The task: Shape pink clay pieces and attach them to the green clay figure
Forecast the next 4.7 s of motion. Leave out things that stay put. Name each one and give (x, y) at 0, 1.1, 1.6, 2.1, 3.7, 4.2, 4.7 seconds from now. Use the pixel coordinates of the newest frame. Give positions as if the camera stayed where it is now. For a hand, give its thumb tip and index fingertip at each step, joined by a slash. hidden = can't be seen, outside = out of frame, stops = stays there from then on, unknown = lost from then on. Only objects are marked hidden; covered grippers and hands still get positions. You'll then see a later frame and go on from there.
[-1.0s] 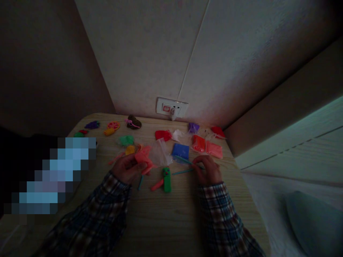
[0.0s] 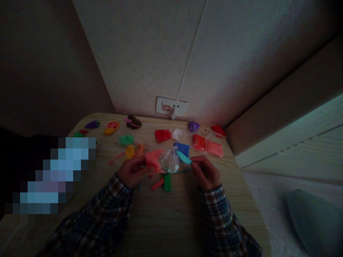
clear zip bag of pink clay: hidden hidden (158, 157) (155, 154) (154, 152) (164, 166) (161, 160)
light blue plastic clay knife: (190, 162) (190, 163) (190, 163) (190, 164) (181, 170) (188, 158) (185, 155)
right hand: (192, 165)/(190, 163) (193, 165)/(191, 166) (192, 166)/(190, 165) (192, 166)/(190, 167) (184, 171)/(182, 171) (188, 161)/(178, 161) (169, 159)/(175, 166)

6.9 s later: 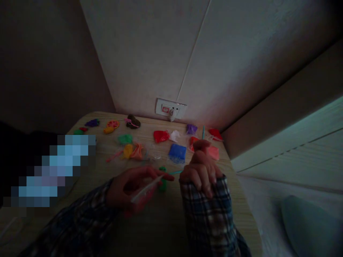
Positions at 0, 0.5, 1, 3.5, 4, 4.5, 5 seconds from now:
clear zip bag of pink clay: (144, 190) (147, 212) (145, 216) (157, 218) (157, 220) (149, 216) (154, 177)
light blue plastic clay knife: (204, 136) (190, 136) hidden (180, 161) (199, 168) (193, 165) (178, 162)
left hand: (142, 207)/(157, 185) (138, 236)/(167, 202) (132, 244)/(165, 212) outside/(170, 215) (160, 245)/(167, 216) (147, 234)/(164, 215) (155, 183)/(157, 170)
right hand: (210, 154)/(210, 147) (198, 157)/(207, 146) unknown

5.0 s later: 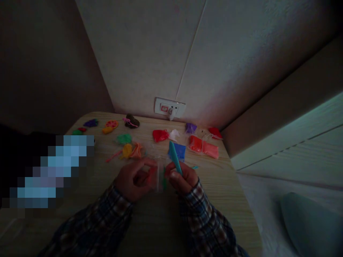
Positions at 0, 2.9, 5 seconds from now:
clear zip bag of pink clay: (153, 176) (162, 150) (165, 152)
light blue plastic clay knife: (176, 161) (163, 152) (161, 165)
left hand: (154, 182)/(156, 169) (153, 159)/(156, 160) (154, 156)/(156, 158)
right hand: (168, 171)/(165, 178) (158, 159)/(151, 162) (158, 162)/(152, 158)

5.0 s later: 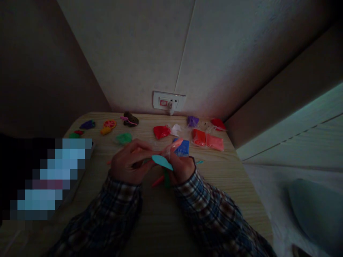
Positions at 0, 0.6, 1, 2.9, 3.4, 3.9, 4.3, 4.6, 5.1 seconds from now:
clear zip bag of pink clay: (168, 149) (166, 149) (155, 142) (165, 161) (164, 158) (154, 146) (140, 144) (139, 146) (141, 148)
light blue plastic clay knife: (166, 163) (160, 166) (166, 161) (203, 145) (201, 145) (193, 138) (171, 151) (173, 150) (171, 156)
left hand: (157, 156)/(159, 157) (153, 154)/(156, 153) (157, 158)/(160, 158) (163, 166)/(164, 143) unknown
right hand: (162, 160)/(155, 157) (154, 163)/(151, 158) (159, 158)/(153, 152) (184, 155)/(192, 180) (182, 154)/(190, 174) (190, 146)/(183, 160) (169, 155)/(176, 174) (174, 153)/(176, 173) (173, 157)/(175, 182)

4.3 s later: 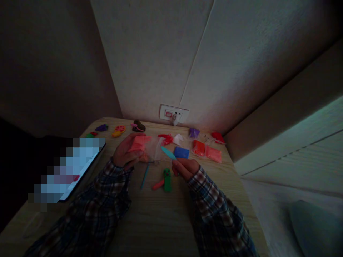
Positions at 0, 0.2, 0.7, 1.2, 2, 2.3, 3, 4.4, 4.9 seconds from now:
clear zip bag of pink clay: (147, 147) (146, 149) (148, 151) (154, 157) (158, 161) (157, 160) (158, 162) (159, 158) (157, 161)
light blue plastic clay knife: (173, 156) (175, 156) (173, 161) (166, 167) (166, 168) (166, 167) (166, 167) (173, 157) (169, 165)
left hand: (141, 148)/(145, 136) (142, 152)/(144, 138) (143, 155)/(146, 137) (152, 166)/(154, 145) (153, 173)/(158, 148) (153, 171)/(158, 147) (154, 173)/(160, 149) (155, 166)/(159, 149) (154, 166)/(158, 154)
right hand: (171, 160)/(175, 177) (175, 158)/(176, 177) (174, 161)/(174, 185) (167, 168)/(171, 188) (169, 169)/(177, 191) (170, 167)/(180, 190) (167, 169)/(177, 189) (175, 161)/(174, 173) (169, 169)/(172, 183)

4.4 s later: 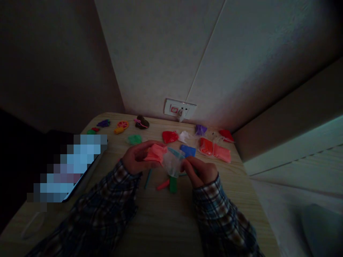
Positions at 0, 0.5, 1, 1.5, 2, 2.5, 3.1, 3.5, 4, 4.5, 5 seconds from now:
clear zip bag of pink clay: (165, 158) (163, 161) (154, 155) (160, 155) (162, 152) (182, 152) (170, 152) (171, 152) (172, 159) (172, 160) (171, 166)
light blue plastic clay knife: (180, 156) (175, 166) (183, 161) (188, 154) (183, 167) (183, 167) hidden hidden hidden hidden hidden
left hand: (160, 167)/(164, 148) (159, 167)/(163, 153) (150, 157)/(150, 145) (157, 156)/(153, 150) (157, 157)/(156, 147) (170, 169)/(162, 155) (159, 162)/(163, 160) (156, 160)/(161, 148) (159, 162)/(166, 153) (164, 164)/(168, 157) (165, 164)/(168, 165)
right hand: (182, 162)/(180, 175) (175, 170)/(179, 185) (186, 164)/(185, 180) (188, 153)/(191, 159) (198, 151)/(193, 158) (184, 160)/(182, 166) (179, 164)/(173, 162) (177, 165)/(174, 163) (177, 169)/(176, 166) (177, 167)/(178, 169) (175, 166)/(176, 167)

